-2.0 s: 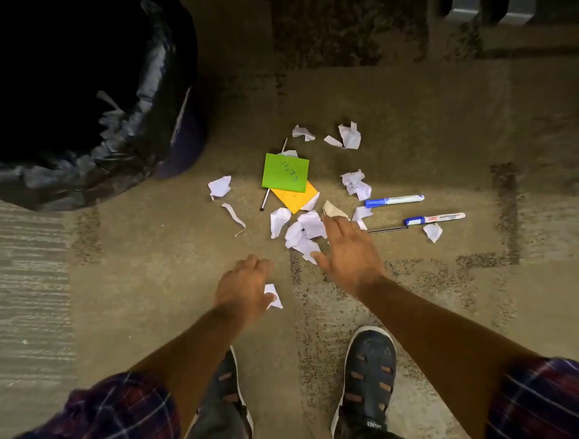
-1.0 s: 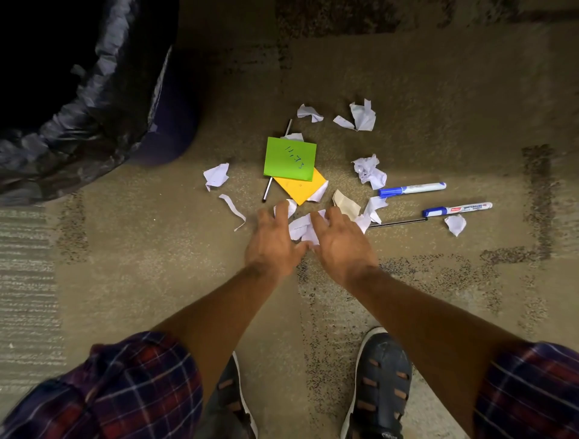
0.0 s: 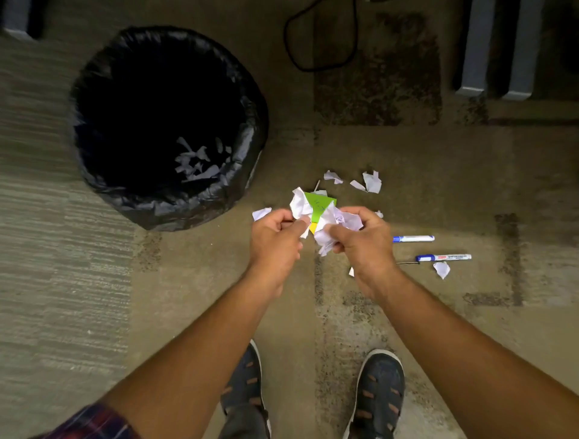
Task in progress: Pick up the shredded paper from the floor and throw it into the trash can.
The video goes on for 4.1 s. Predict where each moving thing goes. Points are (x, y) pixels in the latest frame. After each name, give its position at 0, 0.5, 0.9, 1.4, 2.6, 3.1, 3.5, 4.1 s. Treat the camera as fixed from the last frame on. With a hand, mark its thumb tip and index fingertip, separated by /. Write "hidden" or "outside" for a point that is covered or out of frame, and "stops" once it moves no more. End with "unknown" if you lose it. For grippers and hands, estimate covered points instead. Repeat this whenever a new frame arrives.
crumpled white paper wad: (336, 225) (221, 141) (188, 133) hidden hidden hidden hidden hidden
crumpled white paper piece: (300, 206) (157, 137) (162, 157) hidden hidden hidden hidden hidden
white paper scrap: (261, 214) (261, 214) (261, 214) (261, 214) hidden (277, 250) (283, 277) (270, 237)
beige paper scrap: (356, 245) (356, 245) (356, 245) (356, 245) (356, 245) (350, 248) (366, 260) (364, 191)
flat white paper scrap: (352, 272) (352, 272) (352, 272) (352, 272) (352, 272) (352, 269) (358, 282) (338, 218)
left hand: (305, 219)/(304, 228) (175, 146)/(173, 153) (141, 133)/(150, 139) (170, 101)/(174, 89) (275, 251)/(276, 251) (281, 256)/(283, 257) (290, 275)/(288, 279) (264, 230)/(257, 228)
right hand: (326, 231)/(334, 215) (208, 149)/(218, 130) (196, 131)/(220, 121) (261, 136)/(276, 122) (361, 274)/(354, 245) (365, 264)/(355, 257) (371, 277)/(364, 274) (342, 212)/(346, 215)

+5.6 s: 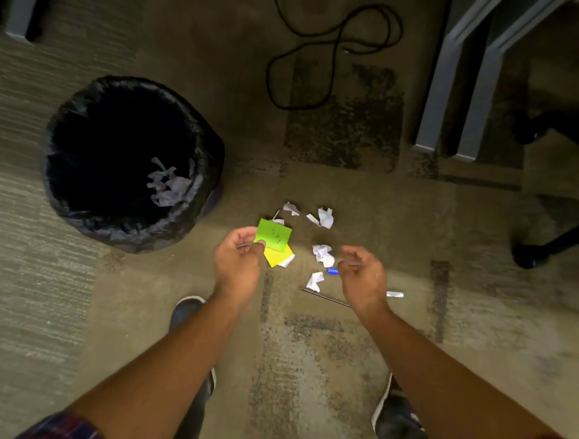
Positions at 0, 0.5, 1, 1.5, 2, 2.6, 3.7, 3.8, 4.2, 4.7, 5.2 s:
small crumpled paper scrap: (376, 304) (376, 304) (372, 301) (357, 249) (342, 217) (325, 230) (183, 185) (164, 181) hidden hidden hidden
crumpled white paper ball: (323, 254) (323, 254) (323, 254) (326, 254) (325, 249) (284, 249) (138, 205) (122, 197) (118, 179) hidden hidden
torn crumpled white paper: (325, 217) (325, 217) (325, 217) (325, 217) (325, 217) (325, 230) (188, 186) (169, 182) hidden hidden hidden
left hand: (260, 245)/(256, 232) (313, 284)/(312, 278) (319, 279)/(316, 277) (333, 252)/(316, 236) (320, 252)/(324, 243) (294, 253)/(284, 255) (134, 197)/(131, 181) (119, 189)/(114, 177) (90, 180)/(102, 180) (145, 172)/(145, 159) (256, 239)/(258, 230)
right hand: (343, 263)/(341, 251) (386, 305)/(392, 305) (371, 297)/(376, 302) (354, 248)/(363, 251) (334, 217)/(338, 217) (326, 236)/(319, 232) (168, 189)/(172, 175) (157, 185)/(159, 169) (148, 184)/(170, 163) (258, 190)/(261, 180) (307, 225)/(309, 215)

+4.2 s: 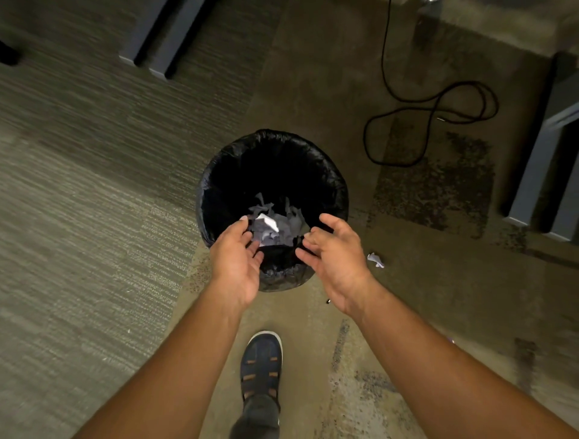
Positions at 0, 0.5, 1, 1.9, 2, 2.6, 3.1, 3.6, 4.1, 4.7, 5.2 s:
small twisted paper scrap: (375, 260) (375, 260) (375, 260) (388, 268) (394, 278) (369, 302) (400, 311) (419, 296) (327, 223) hidden hidden
tapered white paper piece: (361, 270) (361, 270) (361, 270) (358, 271) (359, 270) (351, 287) (357, 308) (368, 300) (279, 235) hidden hidden
square white paper piece: (368, 313) (368, 313) (368, 313) (368, 313) (368, 313) (373, 308) (392, 315) (403, 299) (313, 230) hidden hidden
left hand: (250, 223)/(249, 220) (315, 228)/(312, 215) (352, 289)/(355, 280) (354, 269)/(352, 269) (354, 267)/(354, 267) (343, 284)/(343, 283) (351, 304)/(350, 303) (356, 300)/(352, 299) (267, 242)/(265, 233) (276, 251)/(276, 241) (360, 283)/(358, 276)
right hand: (308, 236)/(319, 216) (393, 253)/(393, 242) (404, 284)/(405, 274) (394, 279)/(395, 281) (397, 288)/(401, 292) (366, 311)/(371, 312) (397, 320)/(402, 323) (412, 310)/(419, 313) (322, 241)/(323, 242) (342, 274)/(345, 266) (418, 328)/(425, 318)

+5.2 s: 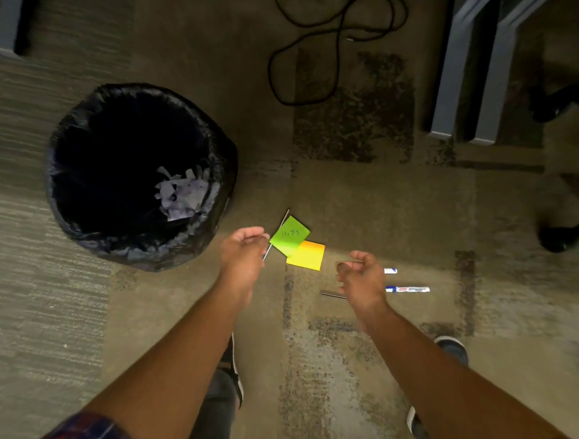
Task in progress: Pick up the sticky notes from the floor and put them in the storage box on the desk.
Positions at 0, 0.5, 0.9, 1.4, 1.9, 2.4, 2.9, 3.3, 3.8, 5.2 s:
green sticky note pad: (289, 235) (289, 235) (294, 235) (289, 233) (314, 226) (381, 240) hidden hidden hidden hidden
yellow sticky note pad: (307, 255) (307, 255) (306, 251) (313, 253) (343, 228) (428, 257) hidden hidden hidden hidden
left hand: (266, 238)/(265, 231) (291, 246)/(277, 231) (282, 243)/(274, 240) (275, 245)/(274, 242) (283, 224)/(290, 222) (302, 231)/(320, 230) (194, 233)/(194, 197) unknown
right hand: (339, 267)/(347, 256) (314, 262)/(325, 244) (312, 268)/(321, 244) (320, 260)/(325, 260) (341, 223)/(348, 212) (386, 188)/(370, 178) (330, 168)/(296, 109) unknown

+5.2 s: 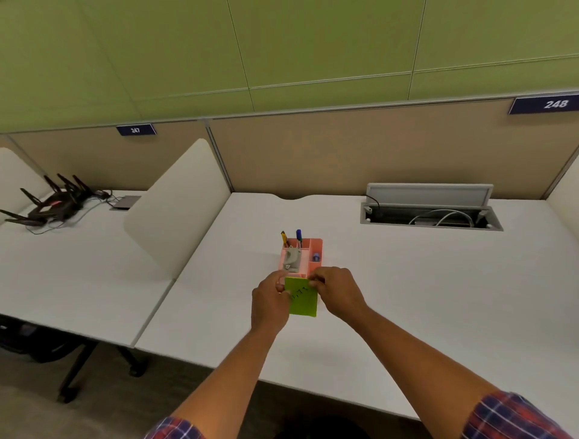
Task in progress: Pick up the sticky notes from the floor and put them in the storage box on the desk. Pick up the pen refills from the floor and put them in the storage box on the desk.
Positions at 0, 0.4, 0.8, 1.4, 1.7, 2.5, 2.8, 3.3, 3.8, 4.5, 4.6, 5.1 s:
green sticky note pad: (301, 297) (286, 266) (289, 278) (293, 280) stops
left hand: (287, 290)/(289, 274) (271, 251)/(277, 252) (277, 272)/(280, 269) (283, 278)/(282, 272) (289, 295)/(280, 274) outside/(350, 386) outside outside outside outside outside outside
right hand: (312, 279)/(309, 280) (296, 254)/(292, 256) (290, 276)/(295, 273) (299, 280)/(305, 272) (319, 296)/(328, 280) outside/(448, 405) outside outside outside outside outside outside

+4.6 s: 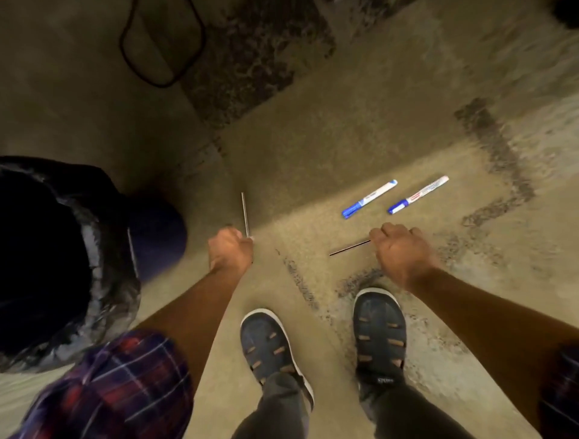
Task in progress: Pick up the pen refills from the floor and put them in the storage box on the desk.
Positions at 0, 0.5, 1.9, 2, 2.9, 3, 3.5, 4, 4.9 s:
thin pen refill: (246, 224) (258, 231) hidden hidden hidden hidden hidden hidden hidden
left hand: (250, 238)/(247, 243) (261, 242)/(259, 243) unknown
right hand: (385, 252)/(377, 239) (361, 254)/(360, 251) unknown

